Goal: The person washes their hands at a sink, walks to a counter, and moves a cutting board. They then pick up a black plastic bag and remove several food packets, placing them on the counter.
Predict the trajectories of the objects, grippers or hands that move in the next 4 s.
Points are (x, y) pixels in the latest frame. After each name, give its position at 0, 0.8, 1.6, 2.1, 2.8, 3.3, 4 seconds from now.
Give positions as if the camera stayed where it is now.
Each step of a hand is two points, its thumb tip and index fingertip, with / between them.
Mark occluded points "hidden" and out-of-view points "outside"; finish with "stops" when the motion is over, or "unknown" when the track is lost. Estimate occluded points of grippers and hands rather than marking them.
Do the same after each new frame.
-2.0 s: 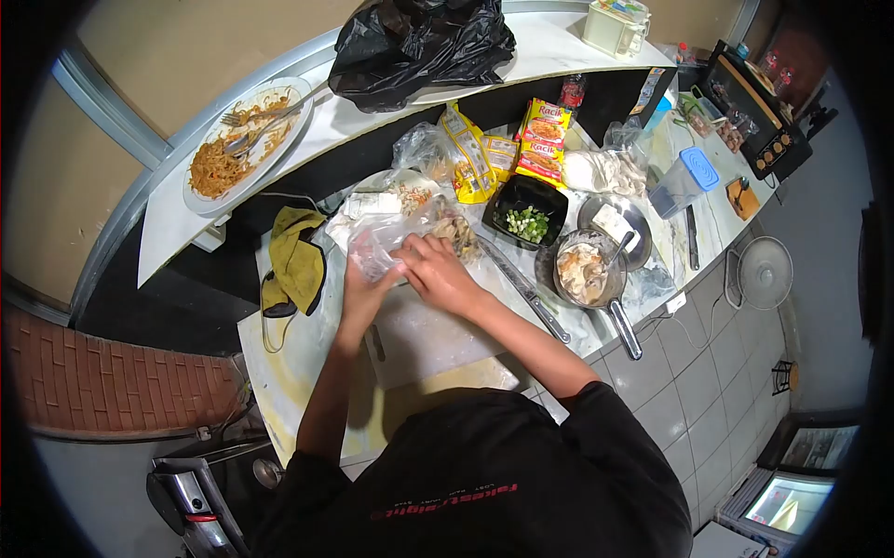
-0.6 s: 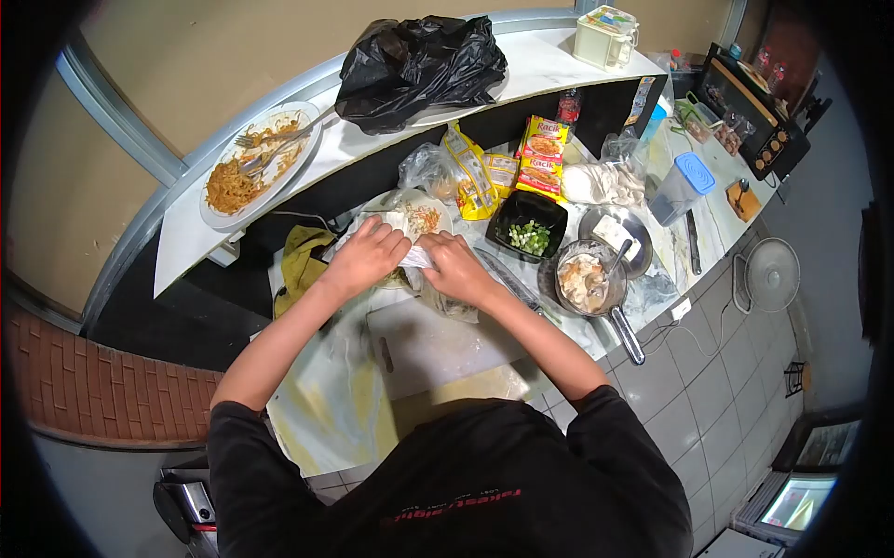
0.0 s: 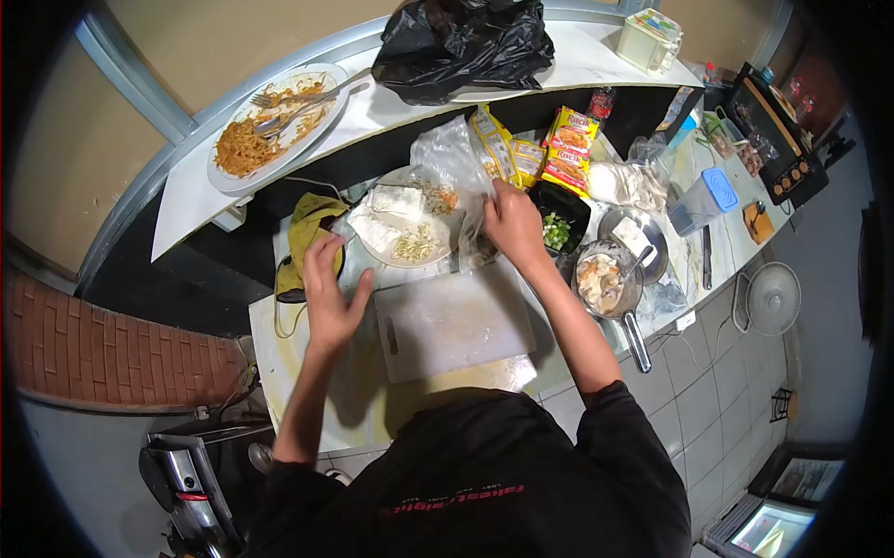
clear plastic bag of food: (461, 188) (480, 160) (465, 175) stops
white cutting board: (454, 324) (454, 324) (454, 324) (423, 331) (422, 348) (392, 375) (279, 449)
left hand: (370, 272)/(346, 242) (375, 347)/(361, 338) (385, 336)/(373, 334) (368, 349)/(354, 347) (368, 375)/(357, 374) (338, 400)/(325, 397) (248, 495)/(253, 487)
right hand: (487, 199)/(490, 190) (508, 169)/(513, 151) (456, 235)/(454, 217) (472, 260)/(468, 248) (499, 332)/(496, 313) (457, 299)/(446, 288) (375, 354)/(364, 350)

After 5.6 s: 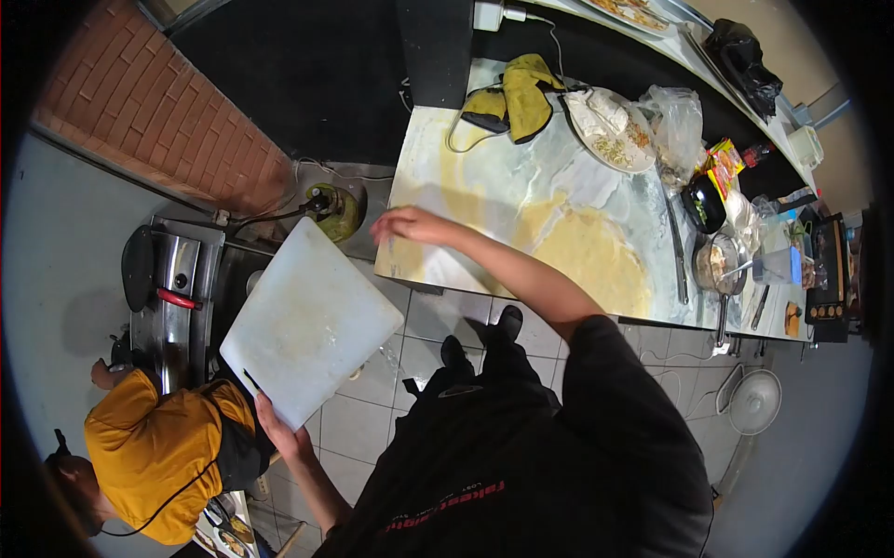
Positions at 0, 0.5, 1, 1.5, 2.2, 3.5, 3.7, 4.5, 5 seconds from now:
white cutting board: (310, 322) (363, 288) (462, 221) (525, 204) (568, 214) (611, 222) stops
metal saucepan with spoon: (721, 265) (721, 265) (721, 265) (721, 265) (721, 265) (757, 261) (805, 214) (789, 105) (780, 95)
left hand: (258, 395)/(263, 378) (291, 341)/(297, 327) (381, 242)/(388, 234) (459, 210)/(459, 205) (517, 199)/(510, 202) (575, 200)/(569, 188) (614, 169)/(611, 157) (739, 23)/(732, 17) outside
right hand: (392, 222)/(380, 218) (585, 256)/(584, 243) (581, 295)/(567, 287) (659, 277)/(652, 262) (682, 331)/(669, 330) (746, 320)/(750, 321) (806, 279)/(808, 279) (803, 135)/(810, 147) (797, 110)/(811, 116)

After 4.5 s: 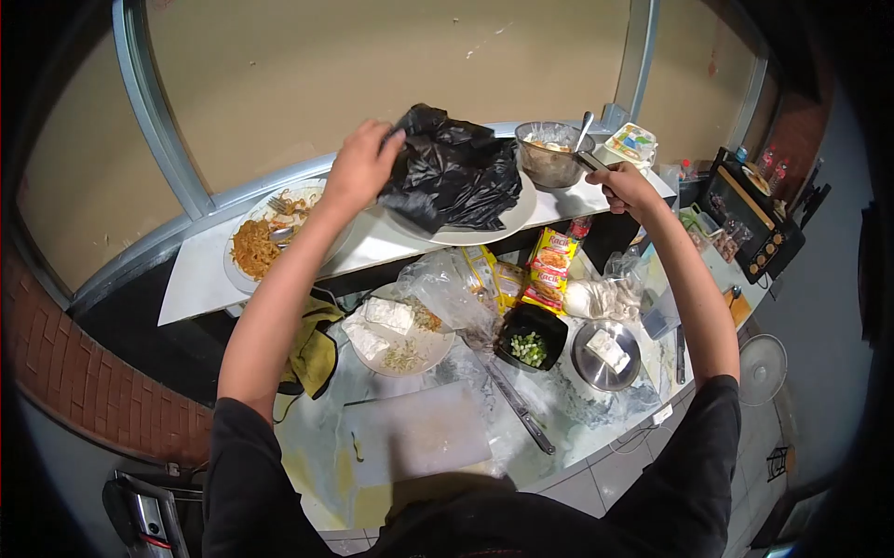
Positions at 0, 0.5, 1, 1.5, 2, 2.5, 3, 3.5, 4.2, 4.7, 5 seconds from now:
black plastic bag: (450, 172) (434, 164) (417, 139) (436, 170) (411, 141) (445, 169) (418, 363) (423, 447) (394, 494) (418, 547) (441, 510)
left hand: (402, 142)/(396, 140) (357, 104)/(375, 106) (276, 108)/(293, 93) (419, 168)/(352, 92) (383, 146)/(338, 61) (282, 125)/(290, 97) (239, 347)/(291, 310) (384, 469)/(374, 465) outside/(313, 555) (331, 544)/(341, 532) (339, 512)/(345, 486)
right hand: (589, 174)/(607, 180) (558, 156)/(589, 136) (530, 135)/(537, 128) (493, 131)/(479, 100) (519, 118)/(519, 95) (605, 126)/(597, 106) (600, 244)/(574, 212) (479, 452)/(462, 439) (543, 512)/(555, 492) (539, 529)/(540, 518) (574, 481)/(575, 472)

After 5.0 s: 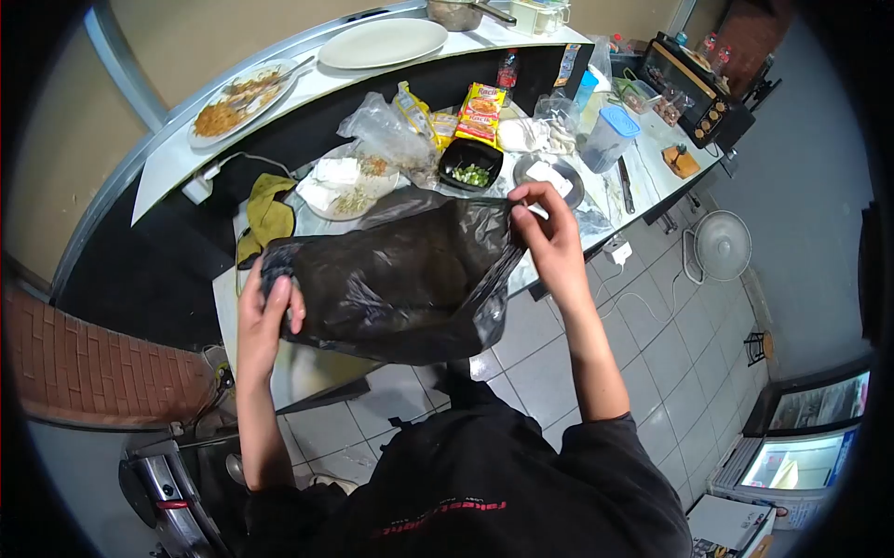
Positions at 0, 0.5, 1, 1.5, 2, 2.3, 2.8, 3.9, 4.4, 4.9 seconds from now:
black plastic bag: (391, 279) (405, 253) (391, 197) (339, 304) (432, 529) outside outside outside outside (591, 489)
left hand: (287, 274)/(294, 254) (323, 261)/(317, 250) (309, 241)/(296, 226) (309, 350)/(282, 339) (481, 510)/(457, 511) outside outside outside outside (571, 526)/(562, 525)
right hand: (511, 213)/(507, 201) (490, 216)/(485, 208) (483, 164)/(480, 149) (402, 226)/(385, 195) (458, 481)/(440, 487) (505, 546)/(495, 551) (618, 553)/outside outside (624, 552)/(600, 556) (619, 451)/(611, 438)

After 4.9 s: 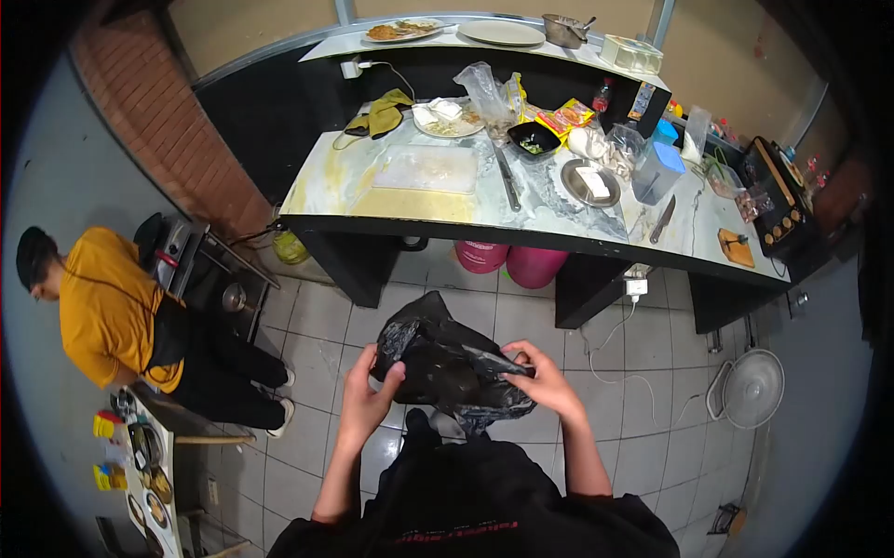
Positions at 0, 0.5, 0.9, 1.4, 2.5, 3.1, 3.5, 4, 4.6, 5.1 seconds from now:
clear plastic bag of food: (486, 100) (486, 100) (486, 100) (486, 100) (486, 122) (469, 132) (467, 140) (476, 85) hidden hidden
black plastic bag: (447, 365) (401, 278) (363, 138) (424, 77) (419, 92) (415, 97) (414, 95) (419, 94) (415, 99) (418, 103)
left hand: (397, 362)/(393, 355) (365, 265)/(366, 251) (413, 151)/(415, 139) (426, 77)/(446, 74) (405, 77)/(413, 76) (393, 82)/(399, 81) (395, 84)/(402, 83) (408, 81)/(412, 81) (390, 82)/(392, 83) (391, 87)/(395, 86)
right hand: (503, 375)/(503, 350) (465, 294)/(463, 274) (500, 195)/(498, 187) (498, 131)/(499, 122) (500, 119)/(508, 110) (466, 141)/(476, 123) (473, 149)/(476, 131) (477, 86)/(479, 82) (417, 149)/(416, 139) (527, 123)/(533, 119)

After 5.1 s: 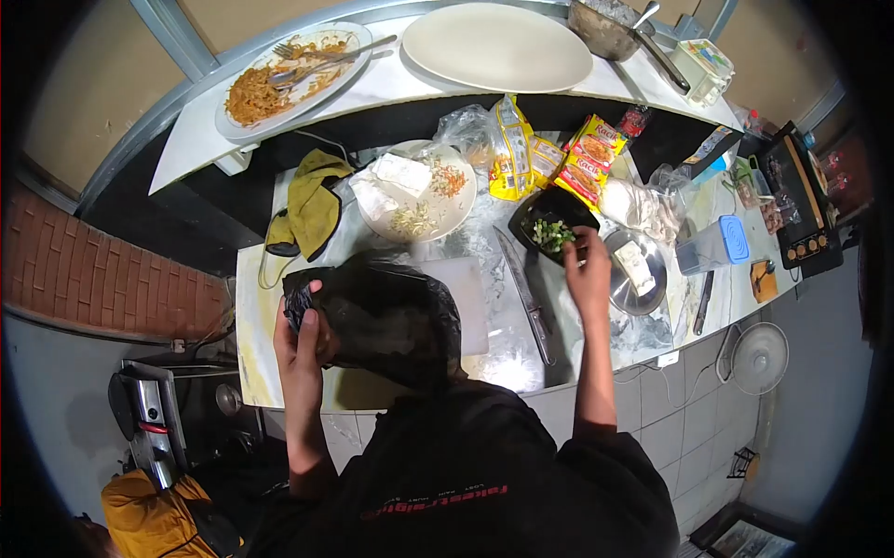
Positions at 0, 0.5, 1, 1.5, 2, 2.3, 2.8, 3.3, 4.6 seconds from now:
black plastic bag: (380, 321) (376, 311) (370, 313) (388, 325) (407, 308) (414, 312) (411, 298) (412, 295) (423, 306)
large yellow food packet: (510, 149) (506, 148) (500, 150) (359, 316) (401, 334) (421, 334) (419, 334) (417, 330) (425, 338)
left hand: (312, 306)/(316, 279) (317, 296)/(318, 269) (303, 289)/(304, 264) (312, 297)/(325, 267) (332, 300)/(347, 275) (331, 295)/(340, 268) (321, 285)/(330, 260) (324, 285)/(334, 264) (333, 288)/(345, 266)
right hand: (566, 241)/(574, 228) (522, 166)/(514, 123) (526, 176)/(527, 152) (354, 319)/(343, 310) (430, 323)/(412, 287) (497, 291)/(491, 258) (583, 173)/(613, 185) (614, 149)/(623, 144) (579, 238)/(585, 235)

